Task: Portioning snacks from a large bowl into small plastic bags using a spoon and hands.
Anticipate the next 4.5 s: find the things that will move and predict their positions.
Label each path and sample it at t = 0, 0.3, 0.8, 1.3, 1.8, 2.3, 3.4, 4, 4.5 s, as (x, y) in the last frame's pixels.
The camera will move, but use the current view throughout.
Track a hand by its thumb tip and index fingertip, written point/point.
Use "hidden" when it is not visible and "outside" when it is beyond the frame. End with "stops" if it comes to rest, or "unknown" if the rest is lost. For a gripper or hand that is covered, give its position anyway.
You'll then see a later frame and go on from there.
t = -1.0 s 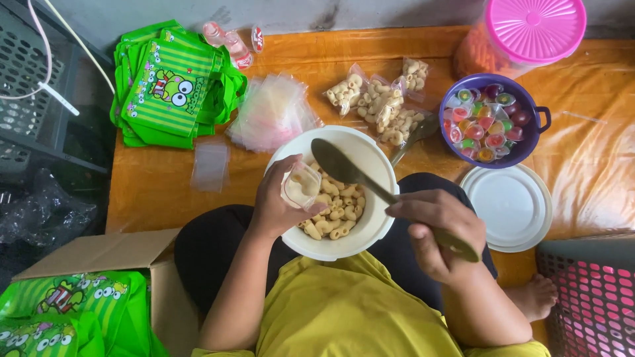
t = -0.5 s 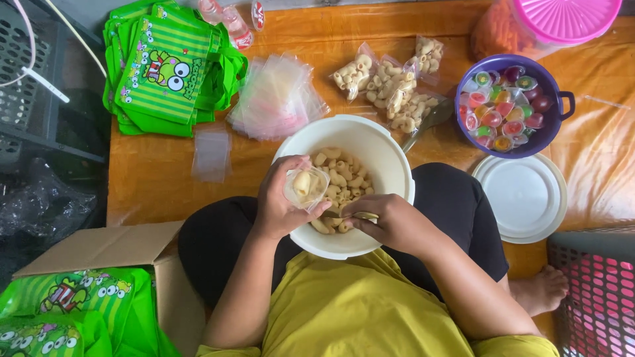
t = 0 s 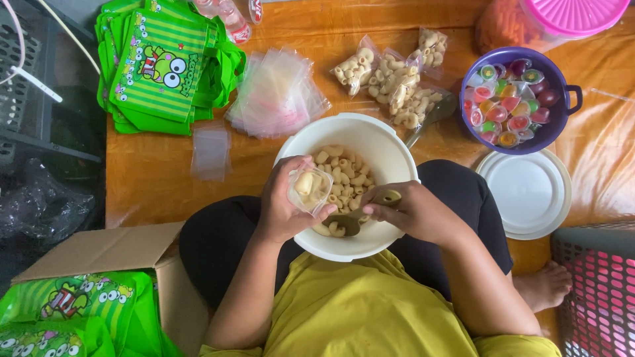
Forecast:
olive green plastic spoon: (365, 211) (377, 207) (416, 202) (353, 197) (375, 206) (426, 195) (357, 205) (422, 191) (411, 179)
curved macaroni snack piece: (335, 230) (327, 236) (333, 165) (307, 182) (309, 181) (311, 179) hidden hidden hidden
curved macaroni snack piece: hidden hidden hidden hidden (322, 235) (345, 160) hidden hidden hidden
curved macaroni snack piece: hidden hidden hidden hidden hidden hidden (327, 228) (365, 204) (308, 178)
left hand: (336, 210)/(310, 159) (331, 205)/(306, 160) (336, 210)/(314, 157) (334, 205)/(305, 153) (330, 199)/(306, 161) (334, 204)/(314, 153) (337, 200)/(311, 157) (325, 191)/(315, 162) (331, 200)/(307, 152)
right hand: (366, 212)/(366, 205) (408, 182)/(399, 185) (475, 243)/(468, 232) (353, 195)/(354, 188) (407, 181)/(394, 186) (477, 226)/(473, 222) (363, 200)/(361, 195) (469, 170)/(459, 170) (451, 211)/(450, 205)

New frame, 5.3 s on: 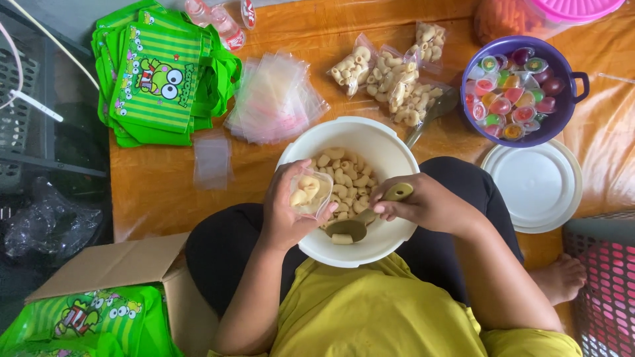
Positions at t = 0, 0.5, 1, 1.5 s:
olive green plastic spoon: (369, 214) (386, 203) (405, 198) (352, 212)
short macaroni snack piece: (342, 239) (333, 233) (312, 182) (311, 184)
left hand: (338, 207)/(309, 161) (319, 185)/(315, 166) (338, 207)/(315, 158) (338, 207)/(310, 160)
right hand: (377, 209)/(376, 204) (423, 173)/(412, 178) (442, 234)/(441, 221) (358, 219)/(352, 216)

